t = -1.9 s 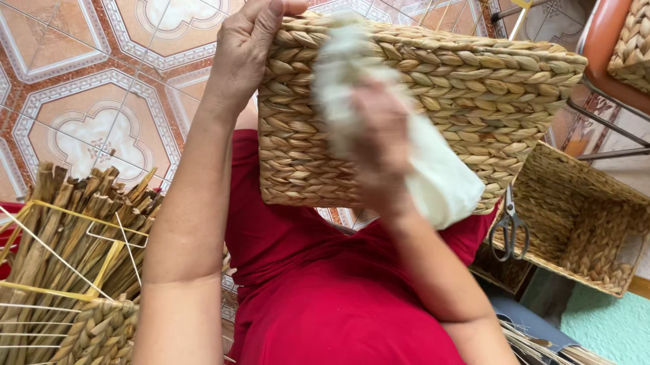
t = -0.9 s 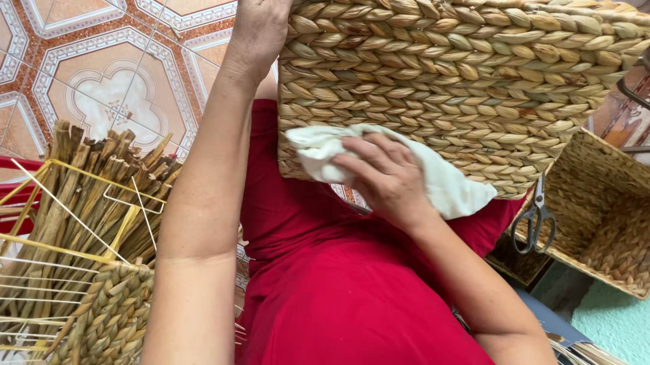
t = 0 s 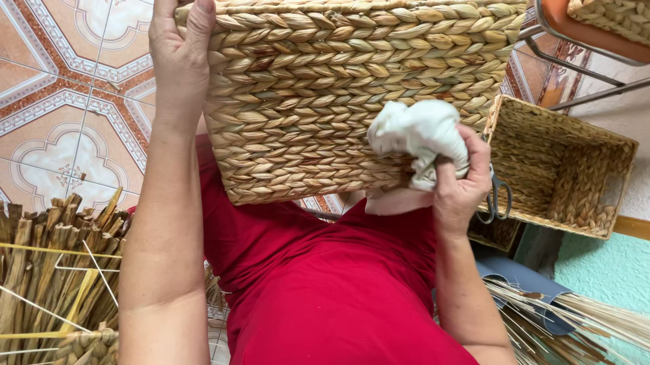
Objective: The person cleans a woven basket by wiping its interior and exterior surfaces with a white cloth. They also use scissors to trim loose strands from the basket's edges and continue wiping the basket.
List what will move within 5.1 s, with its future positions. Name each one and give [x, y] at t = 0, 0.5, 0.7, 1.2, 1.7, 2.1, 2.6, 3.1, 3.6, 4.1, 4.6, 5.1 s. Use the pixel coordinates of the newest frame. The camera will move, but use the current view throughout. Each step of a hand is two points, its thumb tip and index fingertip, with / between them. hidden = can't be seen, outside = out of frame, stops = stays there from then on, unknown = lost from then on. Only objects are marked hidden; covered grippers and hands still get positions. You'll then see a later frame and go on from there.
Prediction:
rectangular woven basket: [350, 96] [348, 96] [345, 98] [342, 100] [347, 97] [349, 97] [347, 101] [341, 92] [359, 92] [373, 88] [393, 110] [354, 128]
white cloth: [418, 147] [433, 129] [464, 117] [454, 116] [487, 132] [450, 179] [445, 182] [475, 142] [503, 143] [500, 156] [546, 194] [488, 229]
left hand: [206, 3]/outside [207, 1]/outside outside [202, 4]/[210, 6] outside outside outside outside outside [183, 111]/[135, 2] [57, 193]/[4, 73] [177, 59]/[157, 20]
right hand: [439, 161]/[450, 131] [457, 137]/[464, 114] [478, 130]/[509, 92] [468, 109]/[477, 70] [503, 128]/[523, 88] [483, 135]/[493, 115] [481, 140]/[492, 127] [463, 156]/[481, 136] [546, 138]/[534, 118] [592, 50]/[537, 9] [583, 147]/[558, 101] [525, 211]/[506, 179]

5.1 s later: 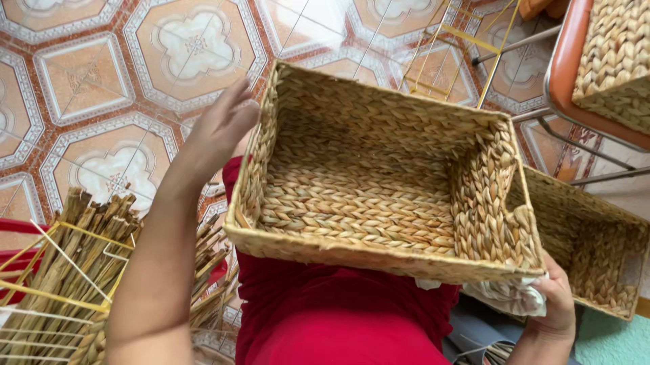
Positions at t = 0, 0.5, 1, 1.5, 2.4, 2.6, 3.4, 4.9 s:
rectangular woven basket: [381, 177] [380, 168] [365, 154] [397, 161] [387, 148] [390, 150] [393, 149] [399, 157]
white cloth: [503, 294] [578, 294] [573, 221] [452, 215] [421, 205] [426, 206] [400, 211] [390, 190]
left hand: [256, 107]/[244, 79] [233, 134]/[243, 67] [255, 146]/[257, 113] [281, 157]/[291, 139] [282, 141]/[300, 134] [289, 140]/[301, 135] [285, 143]/[301, 137] [280, 139]/[306, 126]
right hand: [539, 279]/[521, 246] [545, 274]/[534, 252] [528, 238]/[529, 218] [411, 198]/[412, 177] [401, 193]/[392, 179] [411, 194]/[404, 177] [314, 212]/[303, 189] [367, 153]/[364, 135]

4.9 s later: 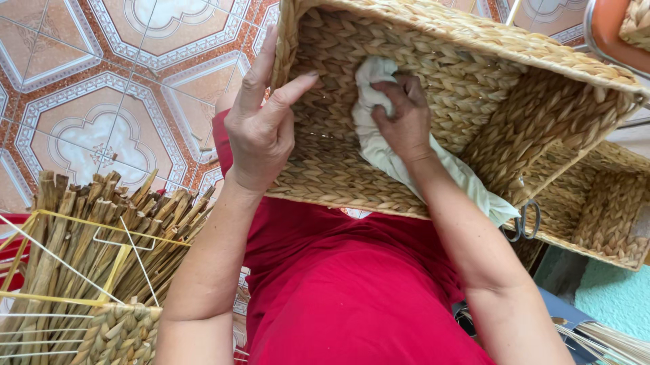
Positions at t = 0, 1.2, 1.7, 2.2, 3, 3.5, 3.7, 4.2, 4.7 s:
rectangular woven basket: [432, 112] [423, 111] [428, 115] [433, 115] [441, 119] [429, 118] [434, 118] [447, 116] [445, 116]
white cloth: [406, 147] [436, 144] [420, 149] [448, 151] [417, 160] [455, 176] [459, 163] [413, 143] [428, 134]
left hand: [280, 93]/[312, 75] [280, 89]/[313, 80] [288, 87]/[314, 83] [291, 85]/[319, 85] [291, 87]/[317, 84] [284, 87]/[312, 80] [286, 86]/[314, 81] stops
right hand: [380, 104]/[377, 82] [417, 107]/[423, 74] [377, 122]/[358, 112] [454, 131]/[474, 110] [316, 148]/[296, 119] [429, 162]/[421, 149] [452, 139]/[459, 124] [338, 97]/[343, 59] [359, 77]/[370, 35]

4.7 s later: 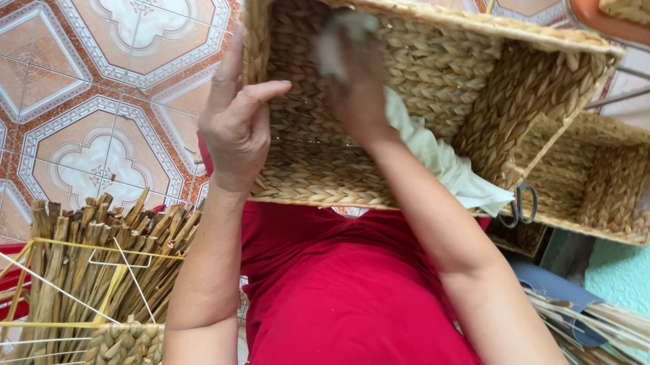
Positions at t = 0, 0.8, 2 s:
rectangular woven basket: [411, 106] [401, 109] [387, 107]
white cloth: [406, 127] [415, 158] [429, 171]
left hand: [261, 91]/[285, 84] [267, 87]/[287, 83] [456, 80]/[474, 59]
right hand: [334, 79]/[338, 37] [421, 138]/[437, 131] [386, 169]/[393, 136]

